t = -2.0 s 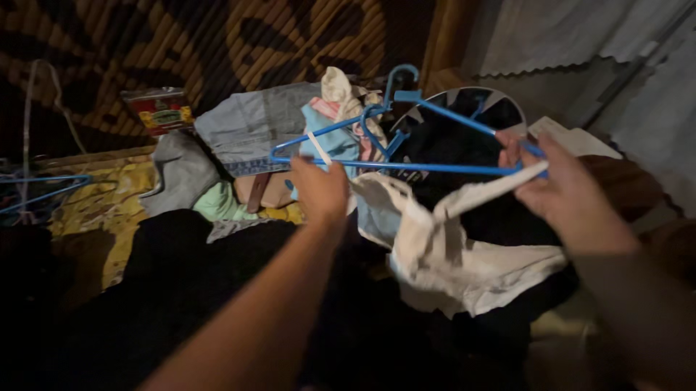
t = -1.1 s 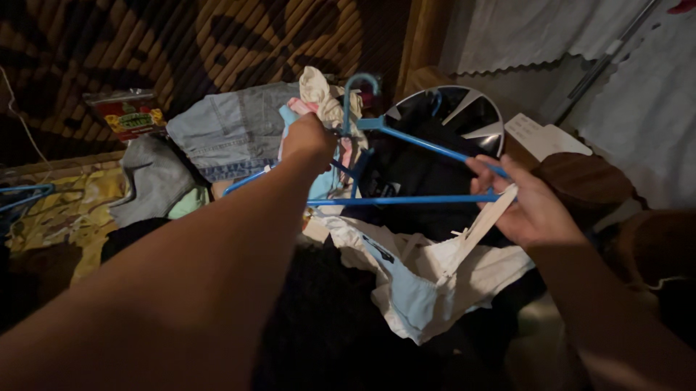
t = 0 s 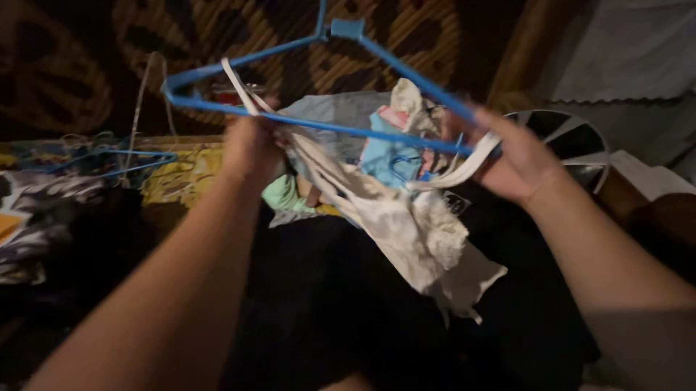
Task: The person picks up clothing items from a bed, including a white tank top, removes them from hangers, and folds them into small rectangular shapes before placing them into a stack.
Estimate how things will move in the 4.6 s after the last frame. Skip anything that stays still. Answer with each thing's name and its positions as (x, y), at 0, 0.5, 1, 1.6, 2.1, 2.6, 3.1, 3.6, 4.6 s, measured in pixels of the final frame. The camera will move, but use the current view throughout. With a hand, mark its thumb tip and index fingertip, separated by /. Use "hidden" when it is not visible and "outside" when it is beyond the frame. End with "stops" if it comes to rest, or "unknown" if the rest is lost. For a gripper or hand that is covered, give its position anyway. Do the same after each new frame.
white tank top: (419, 234) (348, 223) (328, 225) (274, 240) (282, 238) (267, 244) (284, 227) (211, 184) (195, 213)
blue plastic hanger: (332, 87) (250, 160) (238, 169) (16, 148) outside outside stops
left hand: (266, 92)/(275, 98) (177, 133)/(177, 146) (85, 217)/(93, 204) (141, 168)/(152, 167) (133, 199)/(155, 205) (212, 259)/(206, 249) (186, 209)/(201, 198) (70, 219)/(57, 202) (88, 155)/(134, 140)
right hand: (479, 112)/(456, 111) (340, 120)/(333, 103) (347, 129)/(339, 118) (166, 115)/(159, 109) (195, 164)/(184, 171) (150, 162)/(164, 159) (296, 232)/(290, 179) (289, 109)/(275, 105) (238, 131)/(241, 124)

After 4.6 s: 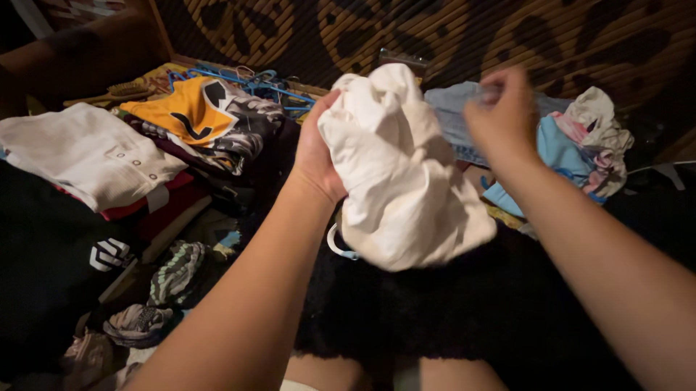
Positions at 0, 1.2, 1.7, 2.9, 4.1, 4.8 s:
white tank top: (397, 174) (387, 173) (394, 166) (361, 157) (382, 211) (381, 215)
left hand: (338, 91)/(381, 90) (265, 135)/(266, 149) (258, 137)/(242, 122) (199, 96)/(201, 84) (237, 235)/(244, 214) (254, 237)/(250, 223)
right hand: (450, 110)/(449, 104) (514, 66)/(496, 79) (520, 59)/(510, 54) (518, 81)/(512, 78) (531, 225)/(529, 229) (511, 236)/(529, 219)

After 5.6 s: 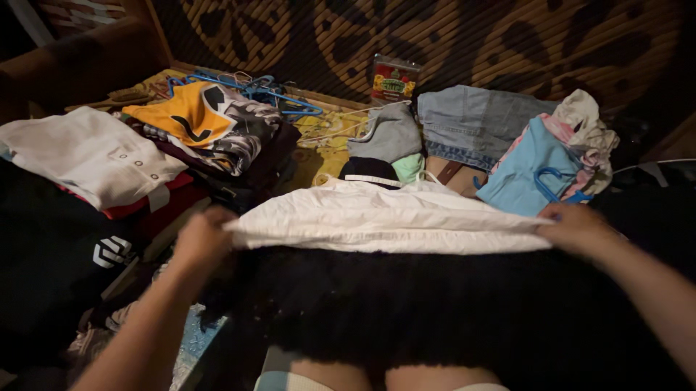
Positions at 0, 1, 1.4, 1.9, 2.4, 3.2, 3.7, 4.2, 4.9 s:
white tank top: (386, 219) (329, 134) (356, 97) (367, 101) (378, 79) (371, 201) (373, 198) (367, 219) (386, 250)
left hand: (239, 233)/(244, 218) (265, 75)/(295, 73) outside (291, 1)/outside outside (293, 244)/(301, 216) (264, 225)/(280, 211) (329, 201)/(326, 207) (385, 184)/(395, 174)
right hand: (537, 233)/(535, 227) (357, 156)/(374, 146) (346, 159)/(345, 168) (335, 145)/(331, 154) outside/(477, 0) (490, 235)/(483, 223) (485, 236)/(472, 226) (478, 196)/(466, 201) (446, 238)/(446, 238)

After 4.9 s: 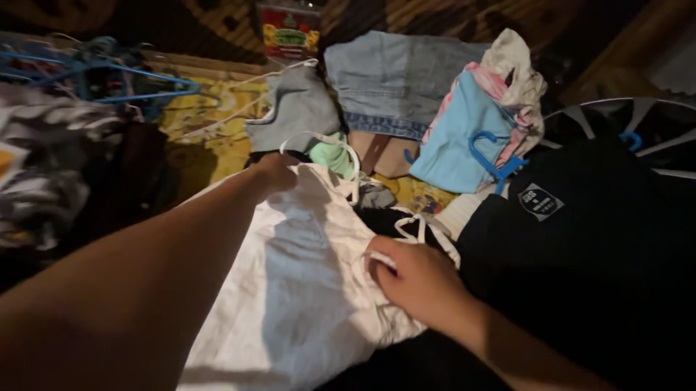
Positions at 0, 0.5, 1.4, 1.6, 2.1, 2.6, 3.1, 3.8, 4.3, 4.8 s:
white tank top: (304, 277) (301, 278) (252, 282) (247, 286) (239, 307) (248, 287) (259, 265) (251, 275) (248, 281) (238, 276)
left hand: (289, 179)/(299, 161) (307, 177)/(304, 155) (228, 128)/(259, 131) (198, 158)/(227, 148) (180, 181)/(178, 163) (191, 179)/(204, 181) (178, 217)/(144, 226) (222, 289)/(222, 280) (138, 172)/(152, 193) (139, 228)/(160, 238)
right hand: (370, 266)/(370, 262) (369, 264)/(369, 258) (270, 149)/(270, 128) (261, 125)/(281, 113) (192, 192)/(168, 180) (252, 179)/(226, 177) (300, 169)/(286, 160) (305, 217)/(310, 208) (283, 152)/(288, 167) (278, 221)/(268, 217)

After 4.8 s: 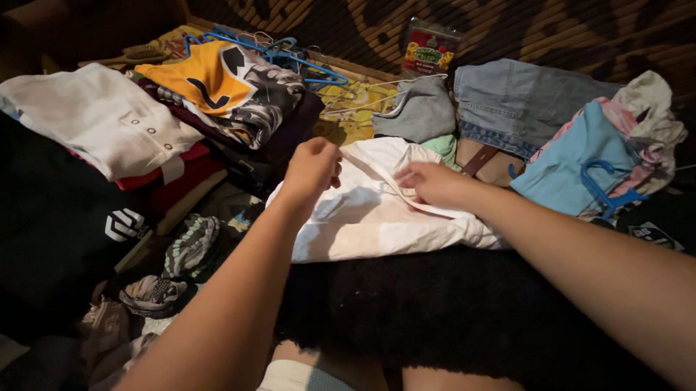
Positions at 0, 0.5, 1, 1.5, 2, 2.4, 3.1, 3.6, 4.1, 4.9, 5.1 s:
white tank top: (370, 212) (385, 205) (387, 214) (386, 214) (387, 214) (385, 217) (387, 218) (402, 217) (396, 215) (396, 199) (396, 196)
left hand: (335, 148)/(341, 161) (326, 121)/(341, 123) (398, 126)/(406, 125) (400, 135)/(388, 136) (386, 141)/(375, 138) (389, 135)/(393, 129) (370, 152)/(397, 162) (407, 143)/(412, 153) (388, 153)/(393, 157) (394, 227)/(382, 200) (367, 250)/(358, 218)
right hand: (406, 185)/(397, 181) (447, 132)/(449, 138) (412, 127)/(399, 117) (406, 131)/(401, 133) (406, 140)/(409, 135) (394, 138)/(410, 131) (440, 130)/(438, 137) (436, 160)/(435, 171) (466, 155)/(463, 163) (488, 231)/(476, 193) (501, 246)/(490, 220)

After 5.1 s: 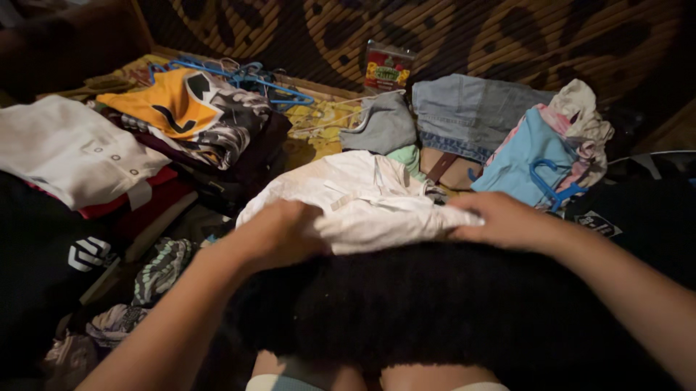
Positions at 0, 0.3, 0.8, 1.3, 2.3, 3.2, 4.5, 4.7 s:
white tank top: (353, 204) (356, 184) (357, 63) (351, 210) (360, 228) (365, 236) (388, 266) (386, 269)
left hand: (328, 256)/(319, 227) (262, 179)/(244, 173) (216, 15)/outside (224, 217)/(237, 203) (238, 219)/(230, 215) (233, 249)/(227, 243) (364, 188)/(360, 175) (350, 191)/(337, 197)
right hand: (452, 241)/(441, 219) (461, 188)/(463, 176) (502, 23)/(492, 13) (482, 209)/(474, 207) (477, 211)/(486, 207) (562, 205)/(577, 206) (392, 183)/(394, 181) (401, 188)/(409, 187)

